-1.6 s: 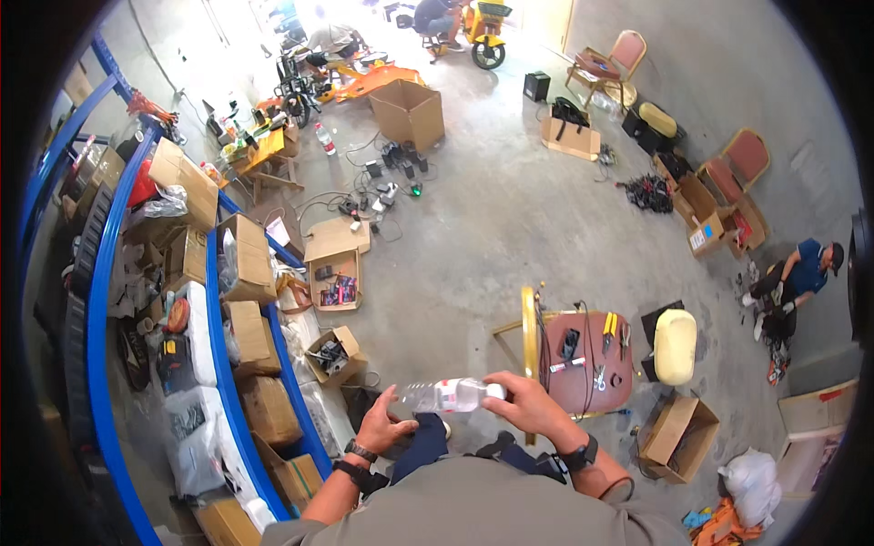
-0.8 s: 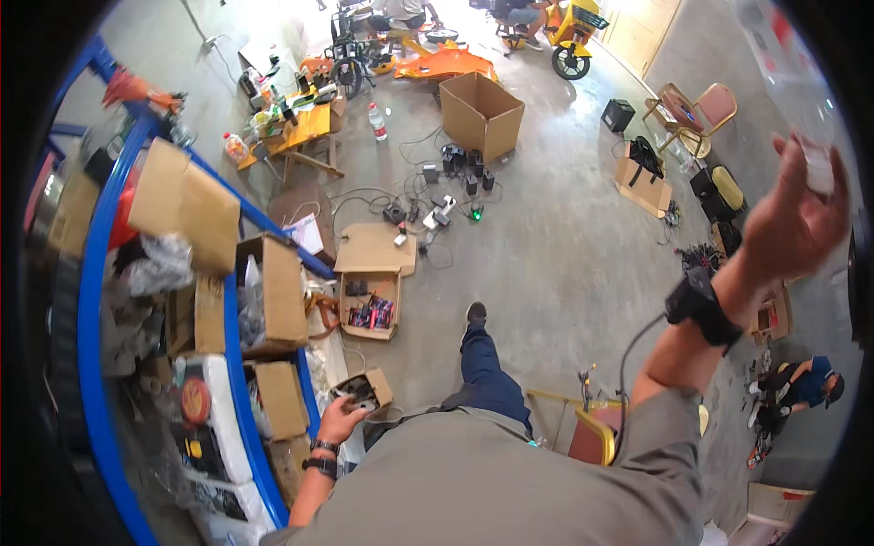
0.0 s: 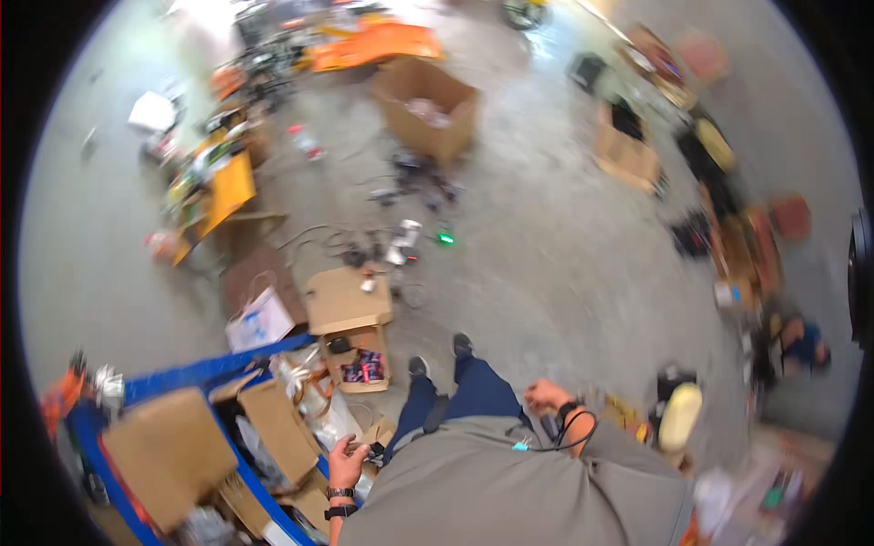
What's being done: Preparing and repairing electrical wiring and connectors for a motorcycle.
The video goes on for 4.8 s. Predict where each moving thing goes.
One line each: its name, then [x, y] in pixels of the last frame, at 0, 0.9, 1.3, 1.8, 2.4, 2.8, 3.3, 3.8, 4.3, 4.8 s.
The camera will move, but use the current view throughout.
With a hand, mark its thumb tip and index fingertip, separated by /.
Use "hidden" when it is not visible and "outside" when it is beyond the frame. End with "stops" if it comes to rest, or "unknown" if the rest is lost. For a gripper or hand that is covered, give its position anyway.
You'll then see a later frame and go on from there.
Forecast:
left hand: [365, 448]/[356, 436] [434, 359]/[435, 353] [532, 316]/[524, 304] [482, 95]/[475, 88] [616, 246]/[606, 239] [650, 250]/[643, 250] [717, 214]/[714, 212] [736, 302]/[736, 303] [744, 346]/[742, 345] [734, 399]/[732, 397]
right hand: [522, 392]/[524, 392] [530, 452]/[524, 457] [613, 411]/[606, 418] [611, 427]/[603, 429] [617, 417]/[612, 417] [697, 400]/[690, 406] [654, 378]/[653, 376] [665, 381]/[659, 382] [680, 381]/[680, 373] [695, 362]/[696, 355]

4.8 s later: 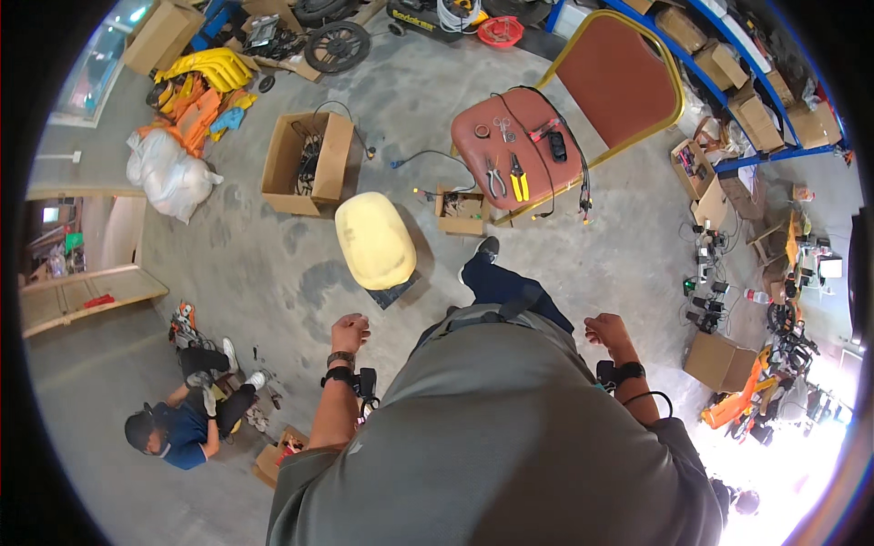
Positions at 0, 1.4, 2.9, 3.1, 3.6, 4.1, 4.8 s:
left hand: [363, 318]/[363, 318] [378, 117]/[376, 115] [399, 141]/[399, 141] [385, 149]/[383, 153] [375, 165]/[375, 169] [372, 164]/[369, 165] [394, 179]/[393, 169]
right hand: [588, 319]/[590, 329] [496, 246]/[492, 256] [458, 204]/[471, 197] [417, 185]/[462, 155] [382, 223]/[431, 209] [437, 215]/[445, 209] [433, 248]/[437, 249]

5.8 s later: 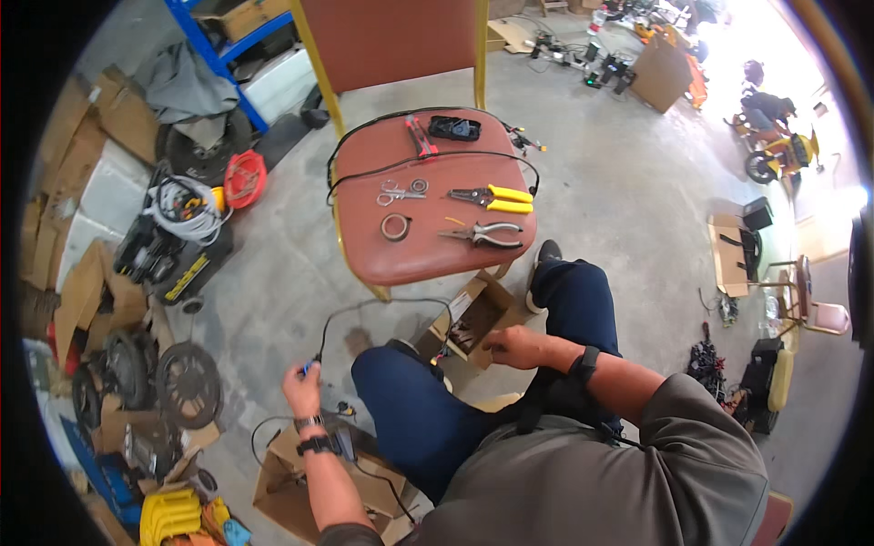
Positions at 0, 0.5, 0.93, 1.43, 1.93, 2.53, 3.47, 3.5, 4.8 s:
small cardboard box of wire scraps: [471, 318] [501, 338] stops
black cable with blue connector: [376, 302] [412, 332] [442, 320] [407, 206] [411, 157] [419, 271] [454, 280] [454, 283] [482, 343]
left hand: [315, 366]/[310, 366] [387, 354]/[374, 342] [434, 409]/[413, 371] [225, 291]/[232, 267] [311, 296]/[319, 291] [416, 288]/[413, 281] [456, 317]/[457, 307] [459, 317]/[460, 311] [506, 357]/[501, 357]
right hand: [494, 358]/[488, 350] [527, 348]/[522, 307] [476, 342]/[464, 314] [475, 287]/[470, 293] [505, 206]/[498, 212] [483, 294]/[482, 287] [505, 284]/[502, 278] [506, 289]/[502, 283] [522, 352]/[522, 337]

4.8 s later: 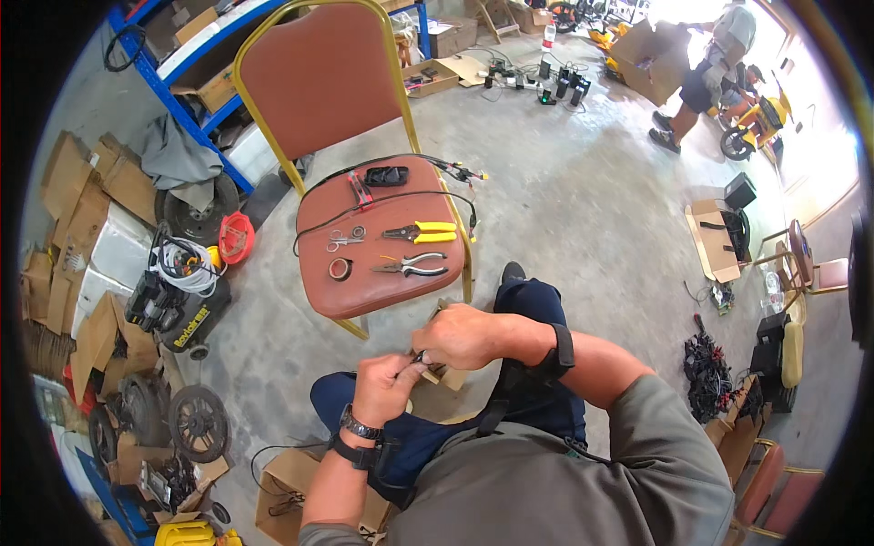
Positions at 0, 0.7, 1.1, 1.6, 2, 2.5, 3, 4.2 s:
black cable with blue connector: [415, 359] [411, 347] [407, 347] [377, 293] [365, 284] [379, 282] [374, 244] [388, 232]
left hand: [420, 367]/[419, 367] [410, 358]/[406, 350] [407, 354]/[402, 352] [326, 332]/[318, 332] [300, 336]/[290, 338] [285, 343]/[277, 350] [277, 298]/[274, 302] [298, 280]/[300, 276]
right hand: [433, 361]/[433, 348] [425, 355]/[434, 344] [421, 354]/[426, 342] [430, 297]/[433, 291] [442, 259]/[446, 253] [496, 231]/[508, 232] [488, 216]/[497, 219] [467, 222]/[469, 230]

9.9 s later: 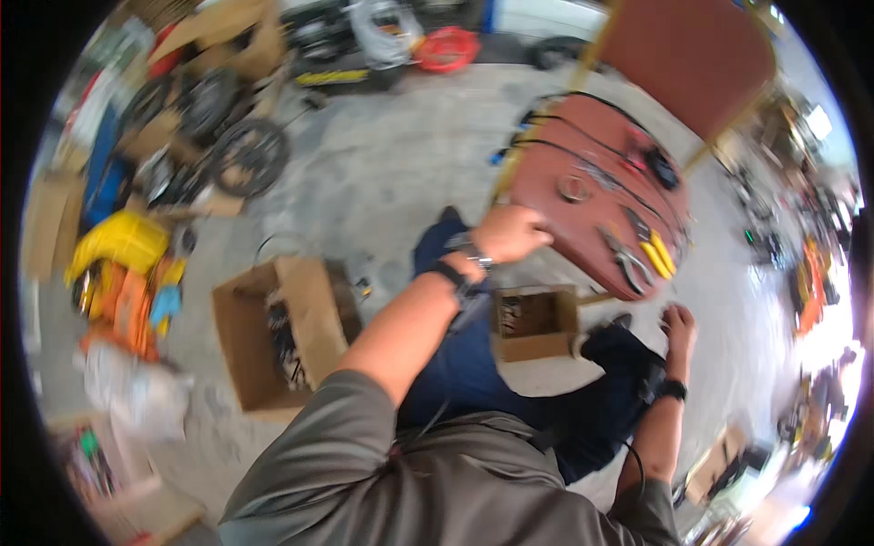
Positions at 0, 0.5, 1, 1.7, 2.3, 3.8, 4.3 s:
black cable with blue connector: [612, 150] [612, 150] [612, 150] [612, 150] [612, 150] [643, 186] [694, 181]
left hand: [548, 239]/[540, 229] [546, 232]/[535, 226] [543, 231]/[533, 225] [536, 238]/[528, 228] [530, 236]/[526, 227] [522, 232]/[518, 226] [525, 227]/[521, 224]
right hand: [673, 307]/[669, 306] [673, 293]/[670, 293] [672, 291]/[669, 291] [670, 301]/[668, 300] [663, 302]/[662, 299] [671, 262]/[669, 258] [733, 255]/[733, 250]

